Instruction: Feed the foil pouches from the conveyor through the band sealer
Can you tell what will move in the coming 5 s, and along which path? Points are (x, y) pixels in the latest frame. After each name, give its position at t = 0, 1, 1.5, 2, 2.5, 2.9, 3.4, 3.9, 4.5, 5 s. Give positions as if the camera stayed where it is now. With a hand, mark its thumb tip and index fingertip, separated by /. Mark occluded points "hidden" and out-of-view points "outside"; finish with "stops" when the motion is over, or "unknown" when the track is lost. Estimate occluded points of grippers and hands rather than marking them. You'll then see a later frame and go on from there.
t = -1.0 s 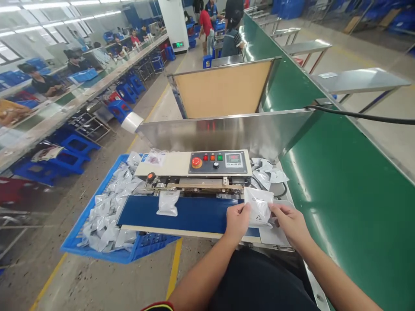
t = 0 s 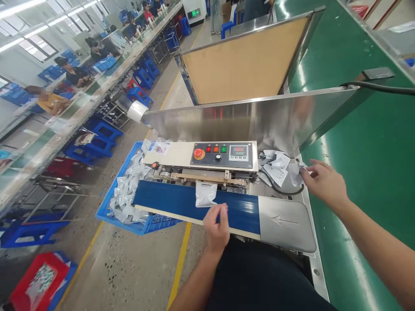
white foil pouch: (295, 171) (240, 201) (124, 198) (124, 198) (124, 198) (124, 198) hidden hidden hidden hidden
white foil pouch: hidden hidden (273, 172) (273, 205) (263, 208) (230, 197) (230, 197) (230, 197) (230, 197) hidden
white foil pouch: hidden hidden hidden hidden hidden (266, 174) (265, 170) (276, 202) (246, 200) (211, 194)
left hand: (223, 208)/(229, 206) (233, 188)/(235, 193) (238, 200)/(243, 201) (269, 201)/(271, 201) unknown
right hand: (300, 170)/(303, 175) (271, 175)/(271, 176) (274, 167)/(275, 166) (279, 203)/(280, 203) (274, 200)/(277, 207) (268, 174)/(267, 176) (265, 167)/(267, 170) (284, 204)/(281, 201) (262, 183)/(263, 187) (284, 154)/(284, 157)

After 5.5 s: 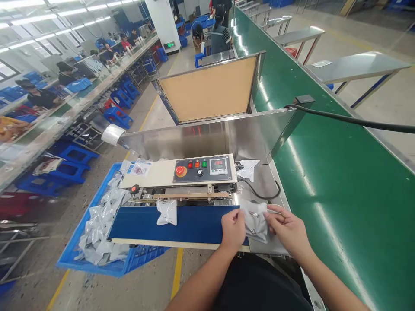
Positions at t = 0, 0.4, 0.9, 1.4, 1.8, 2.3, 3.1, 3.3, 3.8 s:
white foil pouch: (255, 219) (227, 212) (191, 213) (191, 213) (191, 213) (191, 213) hidden hidden hidden
white foil pouch: (247, 169) (247, 169) (254, 175) (254, 222) (226, 217) (133, 223) stops
white foil pouch: hidden hidden (246, 169) (246, 169) (246, 169) (252, 168) (248, 220) (233, 214) (200, 214)
left hand: (244, 206)/(248, 220) (216, 202)/(219, 208) (215, 221)/(219, 215) (246, 210)/(245, 227) (221, 203)/(224, 214) (210, 238)/(213, 230) (240, 204)/(238, 209) (228, 199)/(226, 203) (178, 230)/(179, 229)
right hand: (262, 211)/(265, 207) (245, 187)/(249, 189) (258, 179)/(263, 182) (261, 208)/(265, 213) (243, 187)/(244, 189) (255, 166)/(256, 167) (253, 206)/(258, 215) (238, 202)/(243, 209) (237, 171)/(237, 170)

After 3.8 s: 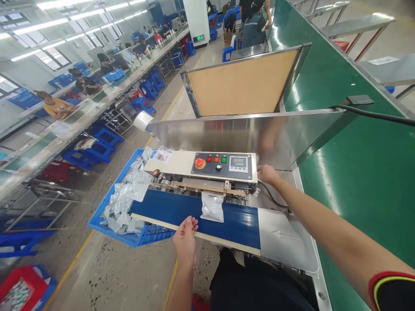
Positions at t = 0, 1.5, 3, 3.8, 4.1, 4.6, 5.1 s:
left hand: (190, 216)/(191, 216) (214, 200)/(215, 200) unknown
right hand: (256, 171)/(255, 169) (254, 213)/(260, 217) unknown

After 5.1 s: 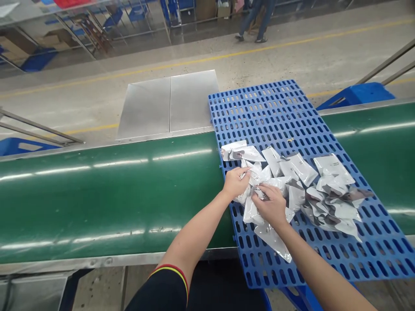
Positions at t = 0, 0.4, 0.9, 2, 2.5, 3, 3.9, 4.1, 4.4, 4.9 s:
bunch of foil pouches: (257, 190) (251, 190) (176, 211) outside outside outside stops
left hand: (249, 172)/(252, 168) (246, 169)/(249, 165) (171, 185)/(174, 176) outside outside outside outside outside outside outside
right hand: (255, 191)/(253, 187) (253, 190)/(252, 186) (186, 205)/(187, 197) outside outside outside outside outside outside outside

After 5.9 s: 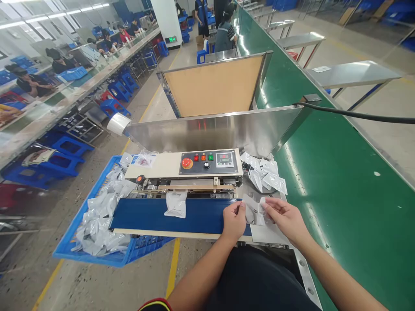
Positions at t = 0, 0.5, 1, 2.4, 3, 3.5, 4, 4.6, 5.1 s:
white foil pouch: (254, 210) (240, 217) (239, 202) (151, 204) (151, 204) hidden hidden hidden hidden
white foil pouch: hidden hidden hidden (247, 205) (203, 203) (203, 203) (203, 203) (203, 203) hidden
white foil pouch: hidden hidden hidden hidden (269, 170) (259, 203) (241, 204) (199, 205) (199, 205)
white foil pouch: hidden hidden hidden hidden hidden hidden hidden (272, 180) (259, 203)
left hand: (247, 201)/(251, 212) (235, 203)/(236, 212) (232, 193)/(234, 199) (235, 195)/(238, 201) (214, 217)/(218, 211) (253, 203)/(260, 212) (233, 195)/(235, 205) (205, 211)/(209, 208) (253, 200)/(262, 207)
right hand: (260, 204)/(259, 202) (257, 201)/(257, 206) (246, 192)/(250, 200) (252, 192)/(259, 201) (273, 164)/(273, 166) (266, 201)/(261, 202) (246, 194)/(252, 201) (275, 181)/(278, 183) (266, 205)/(263, 198)

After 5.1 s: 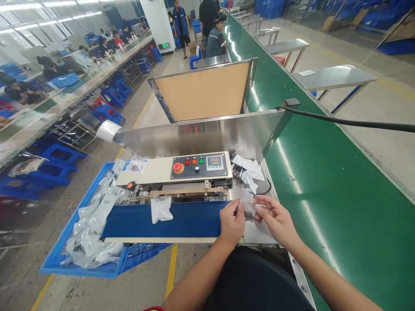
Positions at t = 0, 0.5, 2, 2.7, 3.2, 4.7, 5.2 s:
white foil pouch: (247, 206) (233, 206) (141, 210) hidden hidden hidden hidden
white foil pouch: hidden hidden (244, 209) (196, 209) (196, 209) hidden hidden
white foil pouch: hidden hidden hidden (241, 168) (247, 205) (169, 209) (169, 209)
left hand: (243, 202)/(252, 208) (226, 195)/(229, 207) (235, 201)/(232, 217) (193, 219)/(196, 213) (239, 203)/(245, 208) (237, 201)/(244, 203) (227, 197)/(226, 210)
right hand: (255, 207)/(253, 200) (238, 195)/(245, 203) (253, 196)/(256, 206) (243, 170)/(243, 172) (254, 200)/(252, 200) (247, 201)/(243, 198) (242, 198)/(247, 204)

